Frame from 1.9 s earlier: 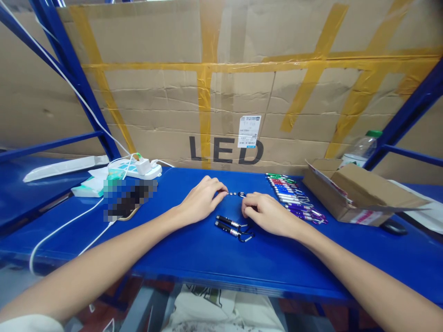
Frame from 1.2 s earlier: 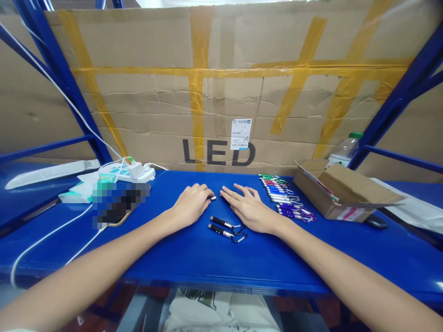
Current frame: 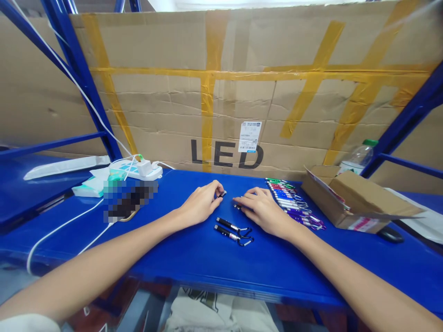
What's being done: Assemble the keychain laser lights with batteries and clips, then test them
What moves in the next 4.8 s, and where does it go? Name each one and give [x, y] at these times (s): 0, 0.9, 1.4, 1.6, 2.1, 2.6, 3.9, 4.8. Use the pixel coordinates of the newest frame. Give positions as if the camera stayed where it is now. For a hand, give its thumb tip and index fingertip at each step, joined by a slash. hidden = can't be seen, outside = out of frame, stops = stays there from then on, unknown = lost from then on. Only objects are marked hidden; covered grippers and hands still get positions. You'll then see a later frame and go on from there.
black laser light body: [221, 194] [224, 198] [224, 201] [226, 201] stops
left hand: [221, 198]/[222, 194] [227, 204]/[225, 199] [226, 206]/[227, 202] [228, 207]/[231, 203] stops
right hand: [243, 206]/[232, 201] [236, 212]/[237, 215] [240, 202]/[241, 206] [240, 201]/[242, 204] [239, 204]/[240, 198] [242, 197]/[240, 201] [244, 194]/[247, 200] [243, 197]/[243, 201]

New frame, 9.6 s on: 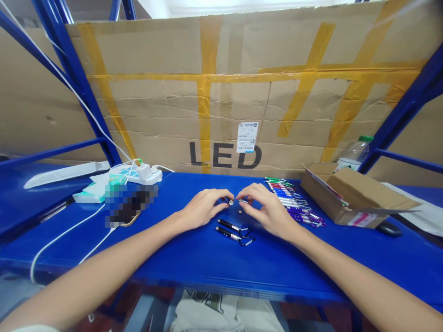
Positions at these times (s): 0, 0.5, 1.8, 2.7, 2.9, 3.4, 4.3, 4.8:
right hand: [242, 202]/[238, 203] [239, 205]/[235, 204] [238, 206]/[239, 207] [245, 197]/[241, 197] [242, 203]/[239, 207] [237, 219]/[240, 221] [244, 197]/[244, 201] [249, 192]/[241, 195]

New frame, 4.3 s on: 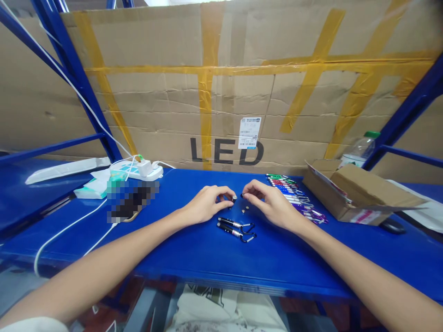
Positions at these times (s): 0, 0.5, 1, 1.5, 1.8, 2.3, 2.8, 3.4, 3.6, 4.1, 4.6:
right hand: [245, 194]/[245, 197] [251, 188]/[242, 191] [253, 185]/[247, 189] [250, 188]/[246, 187] [248, 189]/[249, 192] [246, 191]/[244, 190] [245, 195]/[241, 191] [244, 198]/[239, 195] [243, 199]/[240, 198] [242, 201]/[242, 201] [242, 202]/[240, 203]

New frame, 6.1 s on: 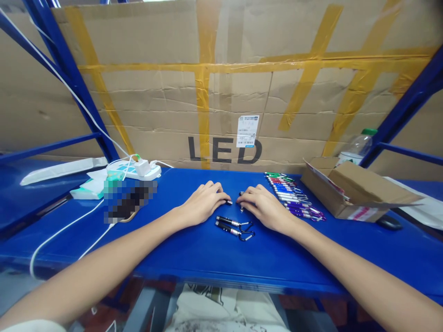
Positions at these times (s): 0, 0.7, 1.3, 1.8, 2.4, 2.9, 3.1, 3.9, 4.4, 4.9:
left hand: [226, 200]/[231, 200] [228, 198]/[229, 194] [228, 203]/[232, 199] [232, 208]/[232, 203] [231, 202]/[231, 202] [234, 209]/[232, 206] [238, 213]/[233, 209] [238, 214]/[235, 210] [234, 206]/[235, 204] [231, 203]/[234, 198]
right hand: [241, 203]/[236, 205] [244, 197]/[243, 202] [244, 194]/[236, 192] [242, 196]/[237, 196] [240, 199]/[239, 200] [237, 204]/[236, 202] [237, 203]/[238, 203] [241, 205]/[238, 206] [245, 195]/[242, 194] [243, 207]/[245, 212]

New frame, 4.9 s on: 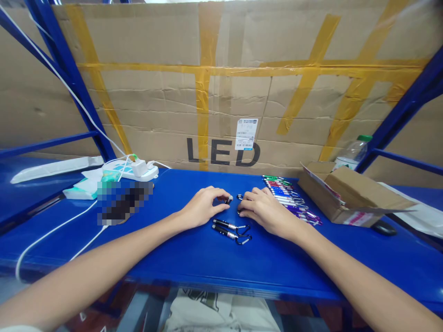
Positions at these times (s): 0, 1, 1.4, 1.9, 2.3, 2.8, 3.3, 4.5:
left hand: [228, 206]/[232, 201] [229, 208]/[231, 203] [232, 212]/[233, 206] [231, 211]/[233, 205] [231, 211]/[233, 206] [232, 214]/[232, 208] [231, 212]/[232, 208] [229, 208]/[232, 205]
right hand: [240, 210]/[243, 215] [242, 199]/[244, 202] [239, 199]/[241, 200] [242, 195]/[239, 196] [239, 196]/[240, 197] [241, 197]/[238, 195] [236, 206]/[234, 207] [245, 197]/[244, 200]

